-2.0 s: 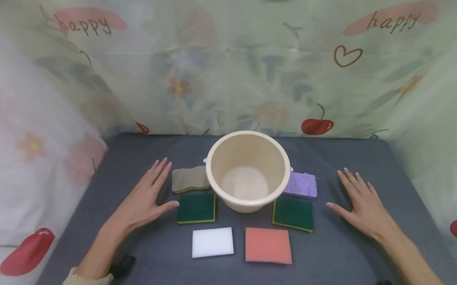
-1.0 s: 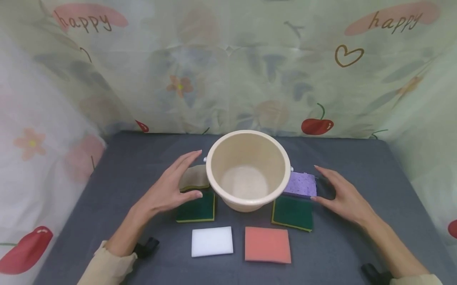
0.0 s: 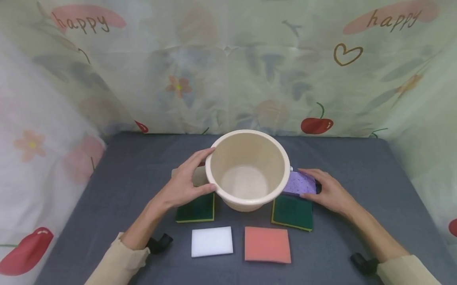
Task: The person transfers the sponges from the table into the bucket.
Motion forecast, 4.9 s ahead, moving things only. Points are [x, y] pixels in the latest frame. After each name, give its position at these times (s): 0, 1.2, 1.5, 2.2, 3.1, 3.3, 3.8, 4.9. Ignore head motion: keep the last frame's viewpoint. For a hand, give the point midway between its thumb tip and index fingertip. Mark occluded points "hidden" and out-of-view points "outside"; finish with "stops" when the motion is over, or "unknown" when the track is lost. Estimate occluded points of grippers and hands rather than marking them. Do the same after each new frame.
purple sponge: [300, 183] [310, 175] [314, 172] [322, 162] [302, 158] [296, 157] [275, 157] [248, 166]
right hand: [296, 180] [308, 176] [313, 173] [322, 166] [300, 159] [294, 159] [275, 158] [249, 166]

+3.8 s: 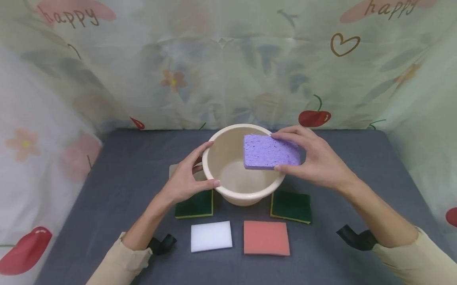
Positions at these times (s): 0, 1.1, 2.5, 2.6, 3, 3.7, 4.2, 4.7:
purple sponge: [271, 152] [245, 161] [239, 175] [242, 182] [245, 179] stops
right hand: [272, 152] [246, 162] [242, 174] [242, 173] [240, 168] [247, 168] [267, 172] [283, 178]

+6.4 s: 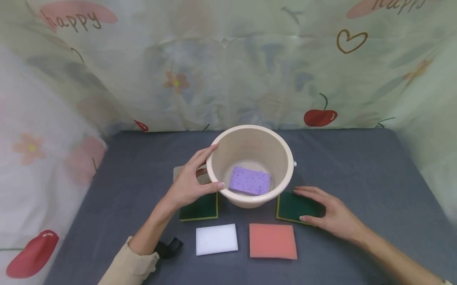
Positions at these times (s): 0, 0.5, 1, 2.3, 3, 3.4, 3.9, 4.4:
green and yellow scouring sponge: [298, 208] [298, 208] [297, 204] [320, 168] [322, 150] [316, 143] [298, 143] [280, 146]
right hand: [293, 202] [290, 205] [290, 202] [314, 168] [317, 150] [309, 145] [293, 145] [277, 147]

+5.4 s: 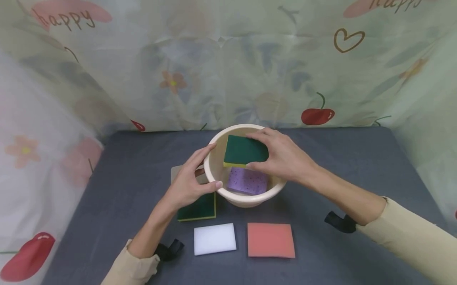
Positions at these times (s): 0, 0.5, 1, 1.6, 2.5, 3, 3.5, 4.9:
green and yellow scouring sponge: [247, 152] [244, 155] [241, 156] [238, 162] [243, 169] stops
right hand: [246, 151] [243, 154] [240, 155] [238, 160] [239, 159] [244, 162] [261, 177] [275, 217]

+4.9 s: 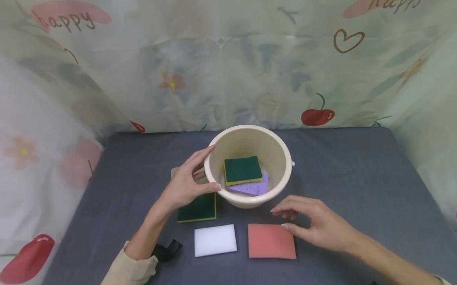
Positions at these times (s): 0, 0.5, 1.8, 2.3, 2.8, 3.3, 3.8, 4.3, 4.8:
coral pink sponge: [271, 241] [271, 241] [269, 242] [266, 245] [267, 244] [272, 238] [272, 215] [266, 187] [259, 170]
right hand: [276, 217] [271, 227] [261, 238] [259, 240] [262, 239] [267, 233] [268, 213] [263, 187] [255, 171]

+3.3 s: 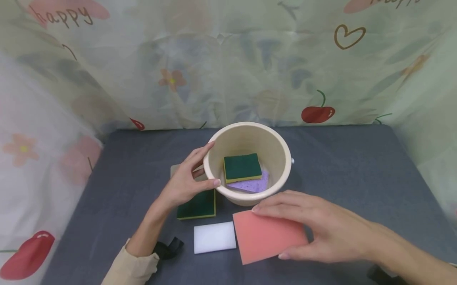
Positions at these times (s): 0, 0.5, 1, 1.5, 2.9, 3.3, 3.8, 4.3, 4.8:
coral pink sponge: [271, 235] [271, 212] [265, 184] [258, 167] [245, 173] stops
left hand: [218, 161] [217, 161] [218, 161] [218, 161] [218, 160] [218, 160] [218, 160] [217, 164] [204, 167]
right hand: [266, 230] [267, 210] [262, 185] [254, 169] [243, 173] [243, 176] [245, 173] [255, 164] [266, 157]

